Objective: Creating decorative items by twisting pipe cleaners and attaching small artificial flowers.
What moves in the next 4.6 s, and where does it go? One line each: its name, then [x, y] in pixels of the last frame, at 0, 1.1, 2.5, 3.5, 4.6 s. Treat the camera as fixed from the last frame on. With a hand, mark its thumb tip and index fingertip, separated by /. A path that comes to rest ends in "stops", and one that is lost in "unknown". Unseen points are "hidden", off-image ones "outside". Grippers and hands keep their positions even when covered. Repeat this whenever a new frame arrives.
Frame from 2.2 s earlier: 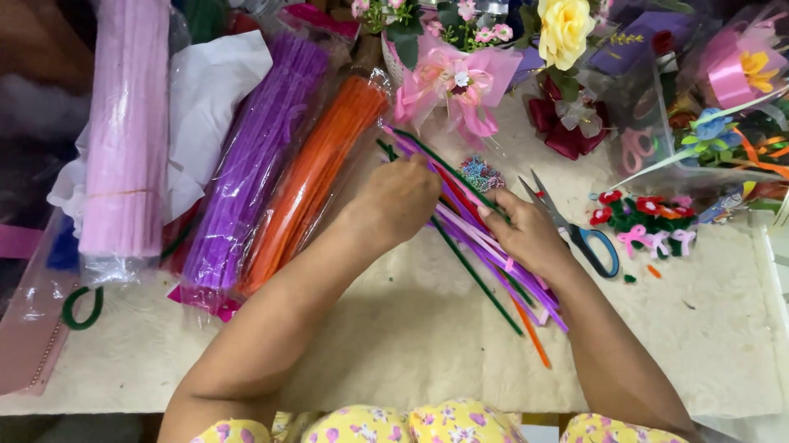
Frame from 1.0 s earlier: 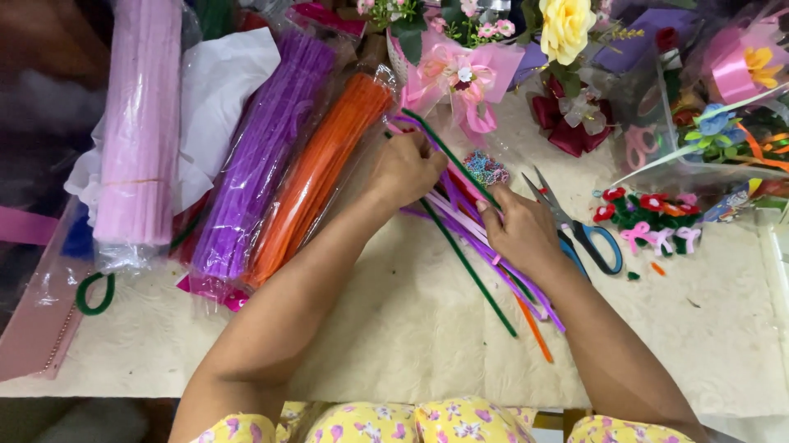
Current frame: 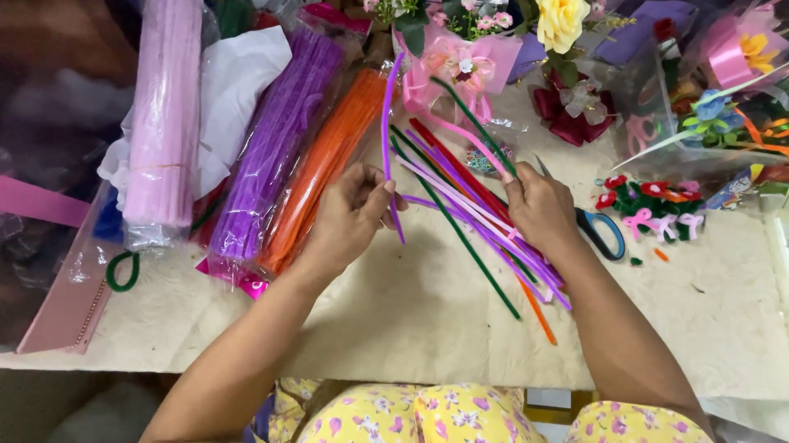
purple pipe cleaner: [386, 145] [444, 215] [423, 176] [469, 131] [449, 189]
clear pen with black cap: hidden hidden [500, 205] [439, 156] [436, 234]
pair of green and pink pipe cleaners: [503, 167] [470, 183] stops
left hand: [395, 187]/[396, 190] [423, 247]/[427, 235] [414, 223]/[419, 208] [433, 175]/[440, 160] [428, 201]/[442, 216]
right hand: [506, 179]/[508, 186] [483, 198]/[476, 177] [515, 221]/[512, 204] [475, 174]/[467, 172] [444, 203]/[427, 187]

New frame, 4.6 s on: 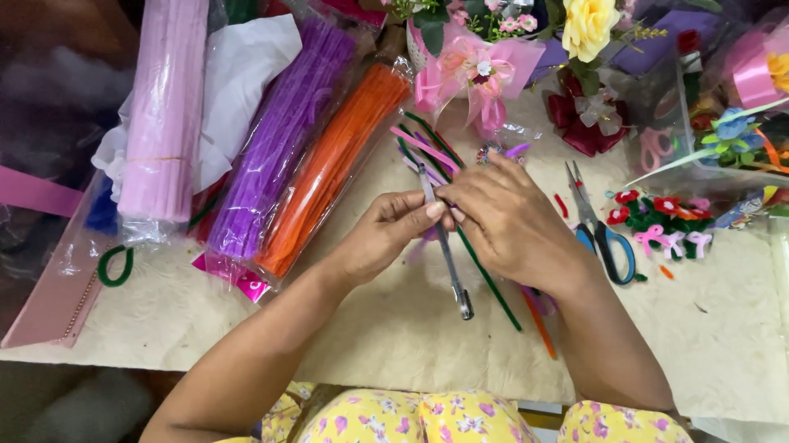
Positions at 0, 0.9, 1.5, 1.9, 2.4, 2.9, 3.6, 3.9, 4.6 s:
purple pipe cleaner: [462, 197] [484, 168] [477, 207] [462, 226] [462, 227] [463, 224] [432, 187] [422, 183] [459, 214]
clear pen with black cap: [445, 244] [469, 199] [453, 217] [465, 233] [468, 240] [474, 245] [454, 198] [435, 179] [456, 222]
left hand: [440, 209]/[453, 224] [442, 207]/[458, 210] [435, 204]/[450, 196] [446, 217]/[457, 210] [454, 235]/[456, 219] [454, 235]/[457, 216] [435, 193]/[429, 173] [423, 183]/[415, 168] [449, 220]/[446, 195]
right hand: [456, 212]/[439, 194] [506, 175]/[500, 189] [521, 204]/[499, 203] [496, 218]/[475, 219] [480, 222]/[470, 219] [473, 215]/[472, 213] [440, 197]/[439, 212] [425, 216]/[425, 216] [475, 194]/[475, 208]

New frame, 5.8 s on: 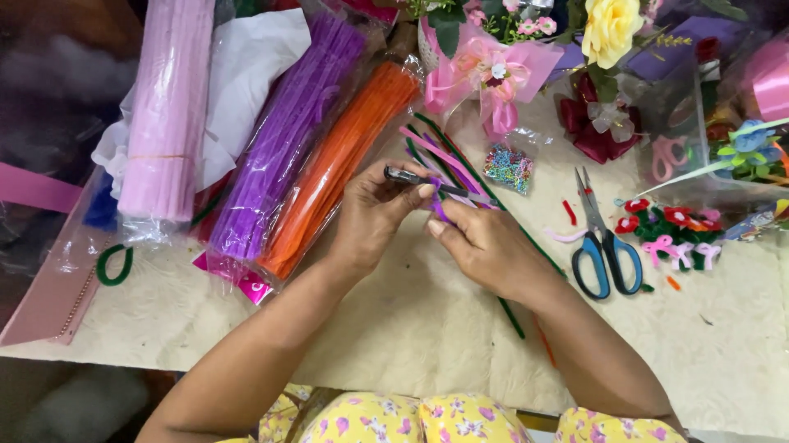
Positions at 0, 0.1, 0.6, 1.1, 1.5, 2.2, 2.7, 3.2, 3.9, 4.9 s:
purple pipe cleaner: [436, 197] [442, 202] [449, 205] [429, 184] [448, 202] [427, 179] [454, 207] [430, 176] [441, 184] [440, 182]
clear pen with black cap: [441, 188] [444, 192] [463, 216] [434, 181] [446, 199] [430, 176] [455, 212] [439, 177] [448, 185] [450, 184]
left hand: [437, 188]/[428, 170] [438, 192]/[431, 173] [437, 201]/[434, 180] [424, 179]/[415, 160] [439, 195]/[432, 176] [418, 174]/[407, 156] [438, 196]/[433, 177] [413, 173]/[402, 159] [427, 184]/[414, 163] [430, 186]/[410, 167]
right hand: [435, 225]/[449, 239] [453, 225]/[463, 235] [461, 195]/[462, 211] [425, 214]/[419, 235] [476, 202]/[471, 220] [427, 211]/[427, 234] [479, 195]/[475, 216] [447, 191]/[435, 209] [445, 197]/[429, 210] [443, 196]/[435, 205]

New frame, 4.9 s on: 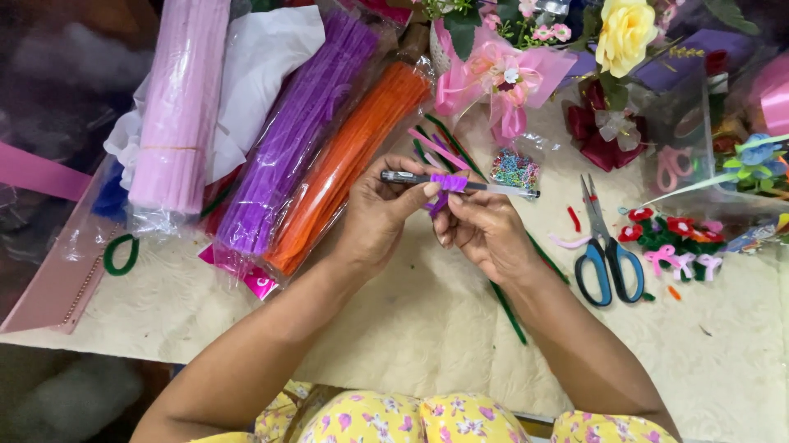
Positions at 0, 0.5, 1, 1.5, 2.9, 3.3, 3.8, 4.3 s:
purple pipe cleaner: [449, 183] [451, 185] [476, 168] [450, 188] [437, 185] [443, 189] [444, 190] [458, 232]
clear pen with black cap: [460, 185] [463, 186] [464, 173] [448, 190] [425, 205] [431, 208] [439, 194] [459, 230]
left hand: [440, 186]/[421, 167] [440, 190]/[423, 173] [438, 187]/[422, 175] [442, 198]/[455, 175] [436, 191]/[442, 187] [441, 196]/[447, 193] [447, 192]/[453, 179] [448, 221]/[464, 220]
right hand: [451, 197]/[442, 206] [450, 195]/[439, 208] [477, 179]/[469, 184] [450, 195]/[445, 210] [445, 202]/[441, 194] [446, 205]/[452, 202] [460, 188]/[456, 197] [455, 221]/[439, 209]

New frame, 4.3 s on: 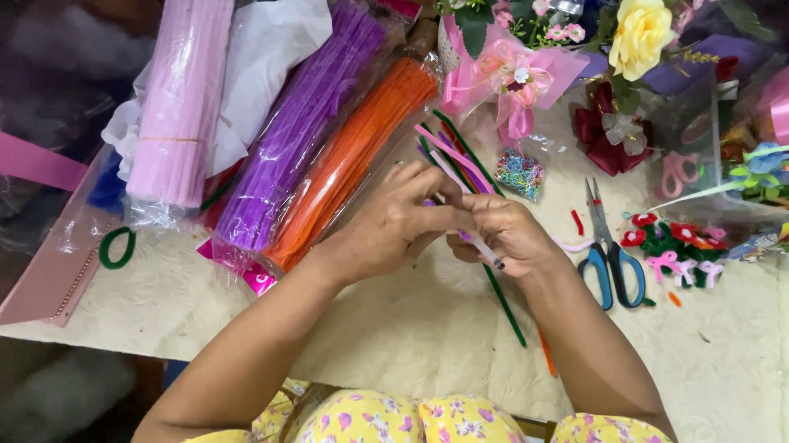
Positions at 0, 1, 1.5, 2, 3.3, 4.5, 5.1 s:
purple pipe cleaner: [464, 234] [450, 198] [438, 211] [444, 227] [455, 195] stops
clear pen with black cap: [464, 231] [451, 181] [436, 183] [459, 200] [465, 235] stops
left hand: [454, 223]/[471, 222] [455, 202]/[448, 155] [446, 192]/[444, 171] [449, 213]/[450, 216] [441, 192]/[449, 172] [444, 195]/[447, 170] [438, 199]/[434, 189]
right hand: [460, 221]/[443, 209] [462, 189]/[450, 198] [443, 193]/[440, 201] [468, 174]/[458, 181] [479, 181]/[471, 180] [469, 186]/[461, 187] [468, 180]/[476, 187]

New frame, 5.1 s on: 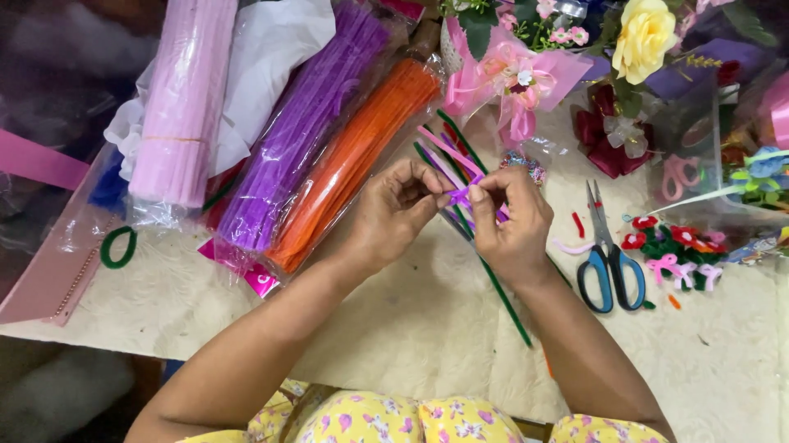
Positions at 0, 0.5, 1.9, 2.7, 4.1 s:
purple pipe cleaner: [459, 196] [465, 199] [462, 214] [462, 217] [455, 208]
left hand: [442, 201]/[439, 191] [445, 204]/[446, 200] [449, 210]/[455, 217] [456, 208]/[456, 214] [454, 199]/[434, 191]
right hand: [474, 182]/[481, 189] [477, 185]/[470, 193] [473, 213]/[467, 211] [472, 212]/[469, 216] [462, 204]/[462, 206]

